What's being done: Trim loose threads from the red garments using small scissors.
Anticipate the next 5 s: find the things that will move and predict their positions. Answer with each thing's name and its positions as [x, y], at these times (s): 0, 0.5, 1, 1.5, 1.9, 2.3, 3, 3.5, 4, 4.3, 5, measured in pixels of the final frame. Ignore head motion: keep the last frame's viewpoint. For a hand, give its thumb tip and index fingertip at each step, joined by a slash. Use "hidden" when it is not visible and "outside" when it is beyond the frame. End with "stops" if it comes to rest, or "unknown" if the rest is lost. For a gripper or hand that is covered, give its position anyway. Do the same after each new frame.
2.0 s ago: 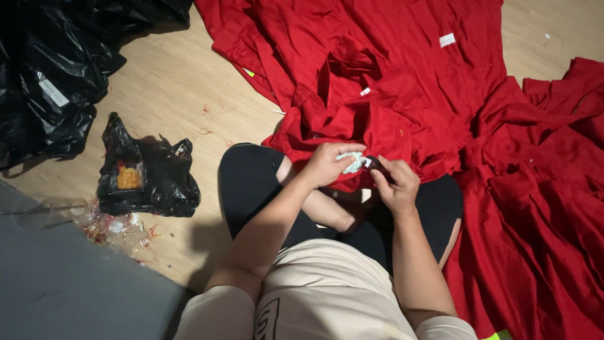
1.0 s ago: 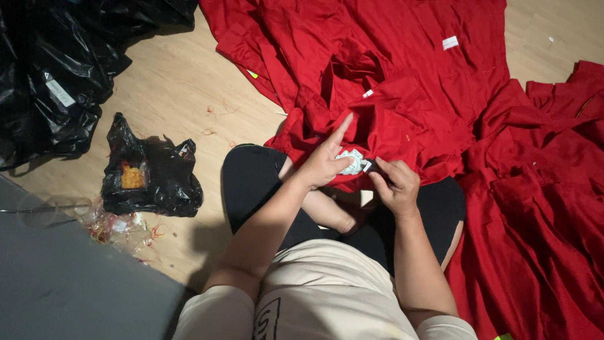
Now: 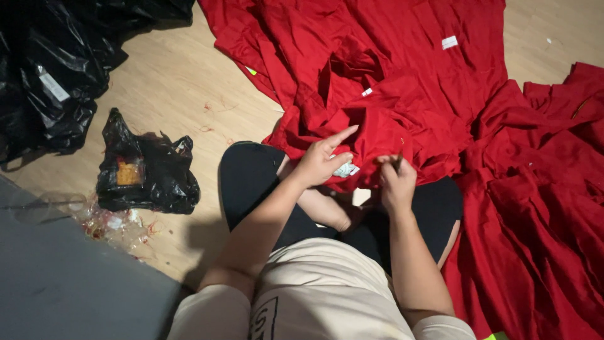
small black thread snips: [395, 162] [375, 161] [369, 171] [365, 163] [361, 170] [362, 170] [359, 170] [375, 169] [421, 145] [337, 162] [358, 147]
left hand: [350, 159]/[356, 130] [347, 154]/[345, 123] [347, 148]/[349, 117] [346, 152]/[350, 121] [349, 153]/[352, 122] [354, 155]/[356, 124] [353, 152]/[354, 123] [342, 136]/[350, 122] [333, 163]/[339, 115] [335, 162]/[343, 140] [328, 150]/[328, 108]
right hand: [383, 164]/[379, 158] [365, 154]/[365, 163] [361, 179]/[367, 166] [367, 172]/[372, 159] [362, 177]/[365, 164] [363, 177]/[365, 165] [361, 175]/[364, 165] [372, 174]/[373, 165] [402, 136]/[403, 140] [330, 163]/[327, 149] [349, 151]/[350, 147]

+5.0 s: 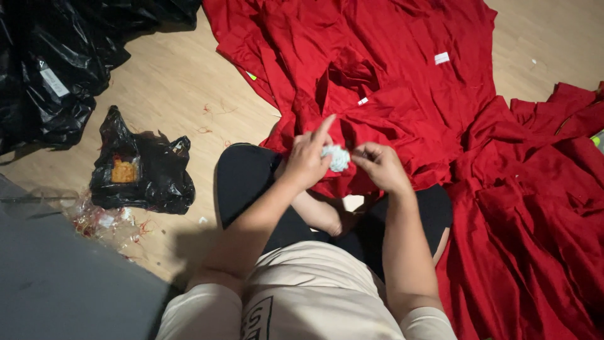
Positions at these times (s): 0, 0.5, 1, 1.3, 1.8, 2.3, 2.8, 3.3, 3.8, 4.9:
small black thread snips: [359, 155] [372, 146] [363, 153] [359, 160] [362, 161] [358, 162] [359, 162] [357, 160] [359, 165] [361, 165]
left hand: [330, 157]/[332, 116] [358, 151]/[343, 145] [346, 156]/[345, 134] [346, 155]/[342, 131] [346, 158]/[342, 134] [345, 157]/[341, 134] [344, 159]/[341, 135] [344, 160]/[343, 138] [347, 157]/[341, 135] [348, 155]/[341, 140]
right hand: [350, 159]/[351, 155] [352, 145]/[357, 145] [352, 157]/[353, 158] [355, 170]/[365, 155] [357, 169]/[367, 155] [355, 170]/[364, 156] [356, 170]/[365, 156] [361, 167]/[364, 157] [355, 171]/[359, 159] [360, 172]/[364, 162]

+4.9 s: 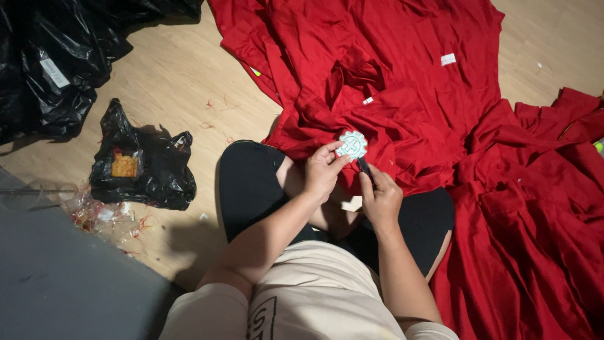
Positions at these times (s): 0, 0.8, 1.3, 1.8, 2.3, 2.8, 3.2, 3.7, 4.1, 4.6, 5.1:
small black thread snips: [363, 166] [362, 170] [355, 175] [353, 179] [349, 182] [349, 181] [349, 182] [380, 159] [390, 164] [387, 179] [366, 187]
left hand: [351, 156]/[344, 141] [339, 159]/[345, 146] [333, 163]/[342, 154] [334, 165]/[344, 159] [332, 168]/[343, 162] [332, 170]/[343, 162] [332, 172]/[343, 164] [339, 170]/[327, 123] [344, 179]/[326, 139] [347, 171]/[328, 142] [360, 166]/[337, 135]
right hand: [362, 174]/[367, 164] [360, 176]/[366, 162] [355, 182]/[359, 170] [354, 187]/[355, 175] [353, 188]/[352, 179] [352, 189]/[351, 179] [352, 189]/[351, 178] [369, 166]/[373, 161] [368, 161]/[379, 161] [396, 171]/[386, 167] [373, 181]/[357, 182]

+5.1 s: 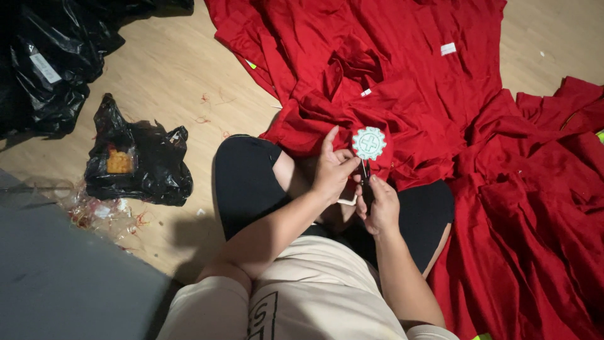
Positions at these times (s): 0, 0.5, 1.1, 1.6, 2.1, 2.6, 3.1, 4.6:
small black thread snips: [366, 181] [368, 177] [369, 179] [369, 173] [387, 172] [391, 172] [391, 172] [387, 165]
left hand: [360, 160]/[336, 128] [360, 160]/[339, 128] [361, 162]/[346, 132] [367, 148]/[356, 128] [377, 151]/[359, 131] [383, 154]/[367, 132] [385, 155]/[367, 131] [368, 163]/[345, 116]
right hand: [373, 174]/[357, 176] [375, 174]/[359, 175] [374, 175]/[362, 175] [367, 180]/[370, 174] [385, 177]/[388, 171] [390, 177]/[393, 173] [391, 177]/[393, 172] [387, 173]/[396, 161]

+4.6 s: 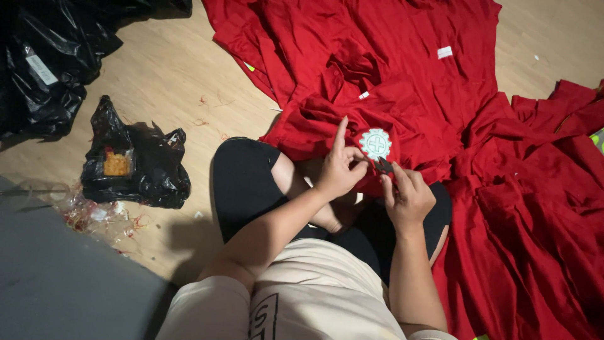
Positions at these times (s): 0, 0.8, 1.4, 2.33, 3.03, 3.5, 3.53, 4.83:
small black thread snips: [384, 166] [375, 172] [371, 172] [565, 209] [496, 170] [399, 148] [389, 145] [381, 143]
red garment with gear patch: [373, 141] [371, 144] [372, 144] [431, 134] [397, 127] [383, 142] [386, 144] [383, 160]
left hand: [365, 165]/[342, 118] [358, 172]/[351, 123] [356, 172]/[353, 122] [307, 133]/[308, 125] [307, 117]/[288, 94] [281, 109]/[284, 106] [280, 110]/[284, 106] [287, 122]/[290, 119]
right hand: [383, 175]/[393, 163] [376, 179]/[381, 167] [374, 178]/[377, 167] [546, 196]/[543, 197] [489, 161]/[489, 158] [383, 146]/[396, 133] [379, 149]/[392, 131] [360, 139]/[364, 138]

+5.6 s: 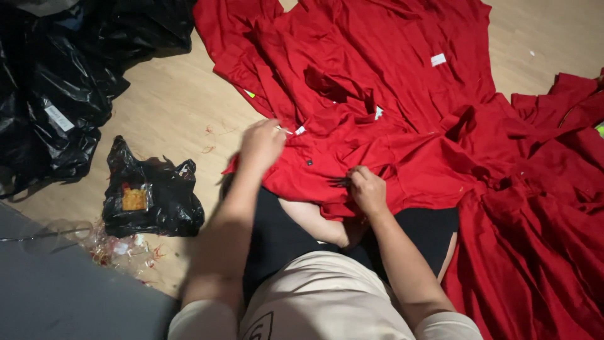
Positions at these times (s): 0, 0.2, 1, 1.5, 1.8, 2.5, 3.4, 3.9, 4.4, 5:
small black thread snips: [342, 181] [340, 184] [361, 135] [360, 124] [356, 132] [354, 128] [345, 140] [372, 120] [340, 138] [390, 112]
red garment with gear patch: [377, 165] [378, 166] [374, 159] [373, 154] [374, 155] [374, 154] [373, 154] [368, 150] stops
left hand: [284, 131]/[280, 123] [327, 120]/[316, 121] [318, 168]/[324, 144] [323, 135]/[322, 130] [323, 128]/[323, 138] [312, 135]/[310, 137] [305, 135]/[311, 137] [307, 142]/[305, 108] [311, 143]/[303, 105] [322, 133]/[327, 138]
right hand: [350, 175]/[350, 177] [347, 178]/[346, 179] [351, 141]/[353, 127] [345, 128]/[344, 120] [332, 134]/[338, 118] [333, 148]/[337, 122] [329, 138]/[333, 134] [358, 121]/[354, 122] [324, 144]/[331, 132] [375, 109]/[381, 121]

